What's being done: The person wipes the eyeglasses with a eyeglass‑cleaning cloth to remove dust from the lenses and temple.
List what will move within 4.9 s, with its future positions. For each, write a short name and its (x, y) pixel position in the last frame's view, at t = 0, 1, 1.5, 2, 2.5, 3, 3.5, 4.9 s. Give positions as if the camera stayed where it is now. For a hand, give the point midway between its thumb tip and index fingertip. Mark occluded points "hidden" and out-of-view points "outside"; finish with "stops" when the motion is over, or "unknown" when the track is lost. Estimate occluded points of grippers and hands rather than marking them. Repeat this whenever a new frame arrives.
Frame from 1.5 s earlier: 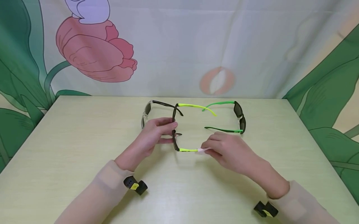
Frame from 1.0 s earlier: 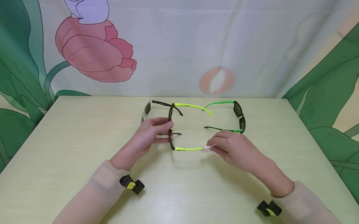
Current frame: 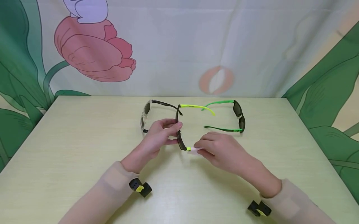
sunglasses with neon yellow temples: (178, 127) (173, 126) (168, 127) (175, 135) (179, 137) (177, 137) (180, 139) (189, 144)
small white cleaning cloth: (194, 151) (204, 149) (216, 140) (224, 126) (223, 129) (230, 123) (223, 132) (208, 124)
left hand: (176, 121) (171, 121) (167, 121) (174, 128) (178, 129) (177, 129) (179, 131) (187, 136)
right hand: (191, 146) (199, 144) (210, 136) (217, 124) (214, 125) (220, 119) (211, 125) (204, 123)

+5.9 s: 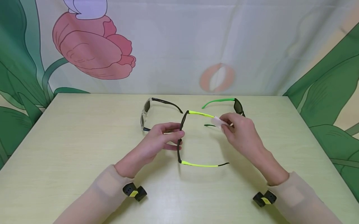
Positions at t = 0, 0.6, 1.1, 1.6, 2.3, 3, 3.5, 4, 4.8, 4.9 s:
sunglasses with neon yellow temples: (181, 135) (188, 141) (190, 143) (187, 138) (182, 129) (179, 121) (181, 118) stops
small white cleaning cloth: (219, 123) (211, 123) (209, 123) (218, 122) (229, 120) (235, 121) (237, 122) (239, 121) (243, 117) (246, 115)
left hand: (179, 127) (186, 132) (188, 134) (186, 130) (180, 122) (176, 116) (178, 113) stops
right hand: (212, 122) (206, 123) (204, 123) (212, 122) (221, 120) (226, 120) (228, 121) (231, 119) (236, 117) (238, 115)

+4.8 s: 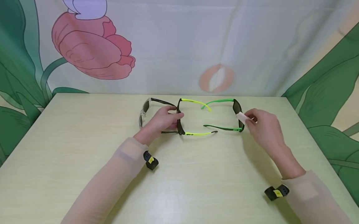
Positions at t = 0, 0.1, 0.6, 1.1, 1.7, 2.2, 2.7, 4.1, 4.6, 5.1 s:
sunglasses with green temples: (240, 115) (240, 115) (240, 115) (240, 115) (240, 115) (241, 116) (246, 112) (218, 113) (214, 113) (209, 110)
small white cleaning cloth: (242, 118) (245, 116) (250, 116) (243, 118) (241, 117) (244, 120) (249, 117) (221, 118) (217, 116) (215, 122)
left hand: (176, 111) (176, 111) (175, 111) (175, 112) (178, 112) (184, 115) (193, 120) (209, 132) (203, 127) (195, 124)
right hand: (235, 118) (237, 116) (240, 113) (234, 114) (232, 116) (233, 117) (238, 115) (214, 115) (210, 111) (206, 117)

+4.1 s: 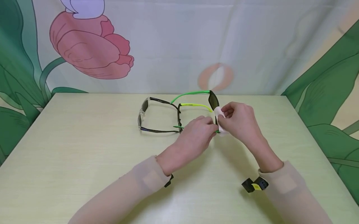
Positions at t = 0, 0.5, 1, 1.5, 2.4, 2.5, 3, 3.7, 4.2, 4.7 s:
sunglasses with green temples: (217, 112) (213, 113) (208, 110) (207, 109) (209, 110) (208, 110) (208, 110) (209, 114) (206, 112) (206, 114)
small white cleaning cloth: (220, 118) (216, 115) (214, 121) (211, 123) (212, 121) (210, 122) (208, 122) (212, 120) (204, 125) (203, 129)
left hand: (208, 131) (202, 127) (194, 124) (193, 126) (192, 129) (192, 128) (191, 128) (190, 132) stops
right hand: (213, 115) (209, 111) (205, 116) (200, 120) (202, 121) (200, 124) (199, 124) (202, 120) (196, 127) (195, 130)

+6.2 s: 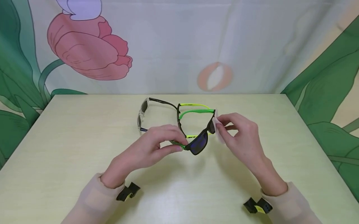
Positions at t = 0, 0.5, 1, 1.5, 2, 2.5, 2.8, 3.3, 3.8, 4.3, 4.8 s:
sunglasses with green temples: (207, 130) (207, 131) (206, 129) (207, 131) (207, 133) (206, 129) (205, 133) (208, 144) (210, 153) (210, 154) (205, 146)
small white cleaning cloth: (218, 127) (220, 128) (213, 129) (216, 128) (221, 127) (212, 130) (211, 132) (227, 124) (225, 130) (227, 136) (228, 134)
left hand: (180, 144) (179, 145) (179, 144) (179, 145) (179, 146) (179, 145) (179, 146) (181, 152) (181, 153) (180, 154) (177, 141)
right hand: (209, 122) (211, 121) (205, 127) (207, 125) (211, 122) (203, 128) (203, 129) (219, 116) (215, 122) stops

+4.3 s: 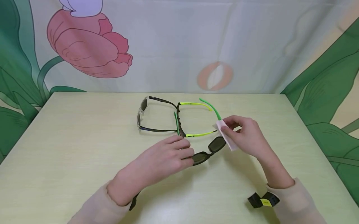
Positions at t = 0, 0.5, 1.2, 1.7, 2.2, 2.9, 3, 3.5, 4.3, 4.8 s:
sunglasses with green temples: (209, 153) (205, 145) (202, 131) (200, 129) (200, 129) (200, 128) (200, 127) (198, 125) (203, 128) (207, 129)
small white cleaning cloth: (227, 135) (228, 133) (226, 126) (225, 125) (226, 124) (226, 125) (226, 125) (231, 122) (196, 125) (192, 127)
left hand: (179, 152) (177, 139) (173, 126) (174, 126) (175, 127) (174, 125) (174, 125) (172, 124) (177, 126) (181, 128)
right hand: (213, 124) (215, 122) (216, 115) (217, 115) (216, 115) (217, 115) (217, 115) (221, 112) (193, 125) (188, 131)

